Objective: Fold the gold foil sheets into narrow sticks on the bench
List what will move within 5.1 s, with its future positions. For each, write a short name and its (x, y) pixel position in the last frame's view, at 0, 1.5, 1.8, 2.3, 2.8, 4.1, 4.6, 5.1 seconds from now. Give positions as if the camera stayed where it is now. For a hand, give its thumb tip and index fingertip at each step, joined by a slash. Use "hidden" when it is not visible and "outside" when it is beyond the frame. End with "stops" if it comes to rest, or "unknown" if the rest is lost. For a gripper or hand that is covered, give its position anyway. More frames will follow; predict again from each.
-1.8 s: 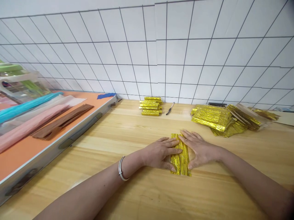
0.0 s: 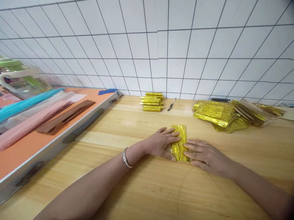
right hand: (194, 164)/(184, 154) (187, 150)/(183, 130) (188, 151)/(183, 130) unknown

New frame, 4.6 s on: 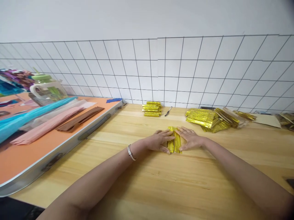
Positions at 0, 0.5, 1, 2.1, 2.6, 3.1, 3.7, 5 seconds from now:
left hand: (169, 154)/(176, 137) (170, 151)/(176, 142) (170, 157)/(176, 142) (170, 154)/(176, 142) (171, 153)/(175, 146) (169, 150)/(170, 150) (170, 148)/(172, 149) (170, 145)/(167, 147)

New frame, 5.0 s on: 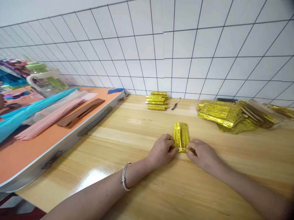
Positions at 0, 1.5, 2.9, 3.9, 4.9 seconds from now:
left hand: (177, 149)/(174, 151) (187, 174)/(181, 164) (187, 174)/(189, 154) (187, 174)/(187, 154) (169, 148)/(177, 143)
right hand: (189, 150)/(190, 154) (198, 157)/(193, 151) (202, 159)/(191, 154) (198, 162)/(191, 156) (199, 161)/(189, 154)

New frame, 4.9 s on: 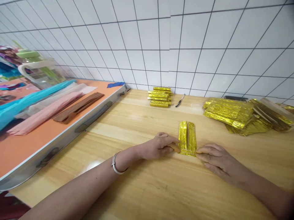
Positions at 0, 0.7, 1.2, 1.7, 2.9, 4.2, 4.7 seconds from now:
folded gold foil sheet: (187, 138) (188, 139) (188, 139) (188, 138) (191, 141) (198, 160) (192, 156)
left hand: (174, 150)/(183, 145) (180, 165)/(187, 160) (176, 168)/(186, 158) (172, 168)/(183, 154) (197, 180)/(191, 160) (185, 147)/(188, 145) (186, 142)/(193, 142)
right hand: (206, 165)/(196, 157) (210, 164)/(200, 159) (198, 169)/(188, 155) (198, 168)/(189, 156) (200, 178)/(196, 161) outside (204, 156)/(196, 139)

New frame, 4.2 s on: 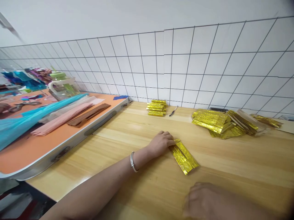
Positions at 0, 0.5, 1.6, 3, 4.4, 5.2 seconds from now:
folded gold foil sheet: (183, 156) (179, 154) (179, 154) (178, 153) (178, 151) (178, 148)
left hand: (173, 146)/(176, 145) (175, 142)/(181, 143) (174, 165)/(178, 142) (173, 167)/(178, 142) (174, 171)/(178, 156) (175, 159)/(173, 161)
right hand: (190, 218)/(192, 219) (187, 152)/(182, 140) (189, 168)/(181, 140) unknown

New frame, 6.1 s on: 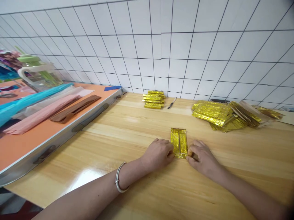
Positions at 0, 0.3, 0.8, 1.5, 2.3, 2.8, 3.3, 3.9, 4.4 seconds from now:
left hand: (171, 153)/(169, 155) (171, 153)/(169, 155) (178, 163)/(179, 161) (177, 169)/(180, 165) (167, 173)/(179, 163) (159, 169)/(170, 161) (167, 171)/(177, 162) (175, 173)/(181, 159) (177, 174)/(181, 160)
right hand: (190, 156)/(190, 157) (188, 155)/(188, 157) (187, 155)/(188, 155) (189, 154)/(188, 153) (188, 165)/(183, 162) (187, 172)/(180, 160) (189, 174)/(180, 160) (192, 175)/(183, 162) (196, 170)/(188, 160)

